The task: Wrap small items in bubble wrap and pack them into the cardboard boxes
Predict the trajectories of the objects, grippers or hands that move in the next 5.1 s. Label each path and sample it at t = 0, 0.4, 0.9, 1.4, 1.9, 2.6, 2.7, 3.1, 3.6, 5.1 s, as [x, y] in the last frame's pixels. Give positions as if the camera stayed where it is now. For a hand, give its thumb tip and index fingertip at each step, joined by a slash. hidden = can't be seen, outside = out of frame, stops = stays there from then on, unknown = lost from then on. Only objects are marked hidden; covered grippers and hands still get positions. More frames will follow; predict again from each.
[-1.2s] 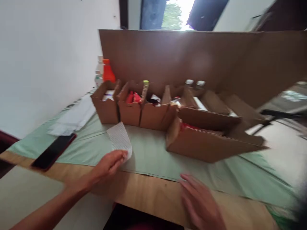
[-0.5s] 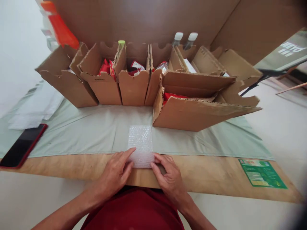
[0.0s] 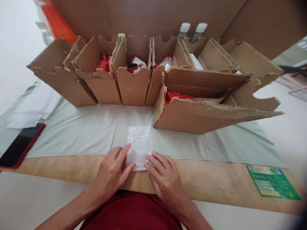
bubble wrap sheet: [140, 148] [139, 151] [140, 153] [138, 147] [141, 169] [257, 107] [293, 87] [186, 105] [182, 108] [169, 157]
cardboard box with red snack packets: [206, 105] [206, 105] [206, 105] [206, 105] [206, 105] [206, 105] [206, 105] [206, 105] [206, 105] [202, 146]
left hand: [131, 162]/[133, 146] [129, 161]/[136, 152] [130, 164]/[136, 156] [124, 156]/[124, 145] [141, 168]/[136, 150] [173, 125]/[187, 127] [171, 126]/[186, 127] [171, 126]/[187, 125] [170, 127]/[190, 115] [166, 184]/[153, 154]
right hand: [153, 170]/[144, 165] [155, 164]/[150, 158] [151, 163]/[144, 161] [149, 154]/[143, 151] [154, 174]/[153, 153] unknown

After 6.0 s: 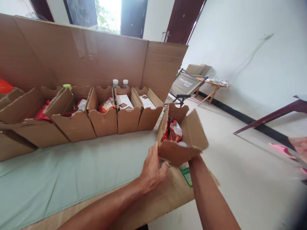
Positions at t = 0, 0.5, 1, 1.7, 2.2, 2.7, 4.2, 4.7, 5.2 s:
cardboard box with red snack packets: [180, 135] [177, 130] [170, 111] [167, 107] stops
cardboard box with white carton: [149, 110] [149, 110] [149, 110] [150, 114] [161, 161] [141, 156] [126, 129] stops
left hand: [165, 164]/[158, 143] [147, 187]/[150, 172] [150, 190]/[152, 174] [138, 172]/[141, 162] [109, 196]/[113, 187] [123, 196]/[106, 169] outside outside outside

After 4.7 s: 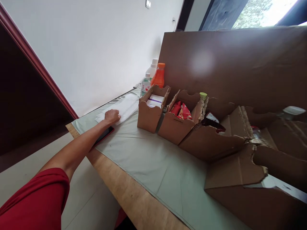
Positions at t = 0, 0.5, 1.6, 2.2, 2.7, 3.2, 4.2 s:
bubble wrap sheet: [120, 114] [120, 117] [134, 226] outside [171, 218] [172, 199] [173, 196]
left hand: [121, 117]/[119, 113] [118, 123]/[116, 123] [147, 205]/[140, 203] outside/[150, 197] outside/[155, 222] [152, 212]/[146, 224] [158, 222]/[163, 209]

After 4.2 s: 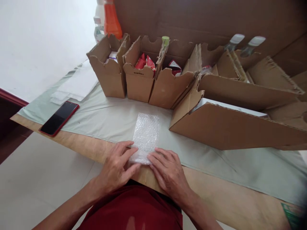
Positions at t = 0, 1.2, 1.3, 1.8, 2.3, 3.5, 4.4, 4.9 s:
cardboard box with white carton: [235, 118] [235, 118] [235, 118] [235, 118] [235, 118] [235, 118] [297, 164] outside
bubble wrap sheet: [145, 139] [151, 140] [149, 148] [161, 175] outside [200, 106] [235, 158] hidden
left hand: [134, 159]/[138, 150] [132, 152]/[134, 145] [139, 159]/[140, 148] [158, 179]/[167, 174] [200, 124]/[219, 102] [181, 123]/[170, 100] [222, 200]/[215, 153] outside/[295, 203]
right hand: [154, 163]/[147, 159] [156, 150]/[152, 145] [156, 153]/[152, 147] [167, 179]/[165, 163] outside outside outside unknown

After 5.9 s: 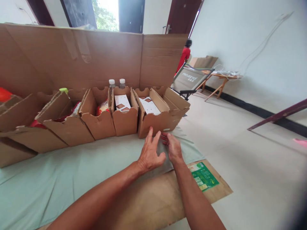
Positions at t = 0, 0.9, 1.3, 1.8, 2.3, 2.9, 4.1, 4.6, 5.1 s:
cardboard box with white carton: [152, 114] [142, 106] stops
cardboard box with white carton: [125, 112] [122, 115] [97, 182] [113, 169] [117, 156] [107, 157] [120, 134] [120, 128] [122, 141]
white carton with brown squares: [122, 103] [118, 106] [95, 181] [112, 169] [112, 157] [90, 159] [120, 126] [120, 123] [120, 140]
left hand: [163, 155]/[161, 131] [78, 216]/[86, 199] outside/[69, 221] [89, 225]/[79, 194] [87, 192]/[83, 169] [83, 193]/[75, 147] [100, 161]/[92, 137] [99, 169]/[92, 143] [90, 191]/[83, 163]
right hand: [167, 130]/[163, 134] [128, 119]/[125, 119] [151, 215]/[144, 192] [149, 153]/[142, 149] [143, 170]/[143, 160] [110, 161]/[93, 149] [134, 141]/[140, 139] unknown

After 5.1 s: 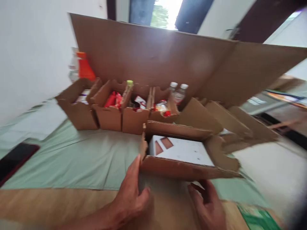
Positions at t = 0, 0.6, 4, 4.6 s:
cardboard box with white carton: [185, 153] [195, 153] [177, 140] [177, 140]
white carton with brown squares: [181, 151] [199, 148] hidden [184, 132]
bubble wrap sheet: hidden hidden [28, 121] [24, 140]
left hand: [148, 188]/[142, 157] [164, 182]/[161, 153] [22, 109]/[17, 108] outside
right hand: [195, 187]/[198, 178] [212, 179]/[213, 171] unknown

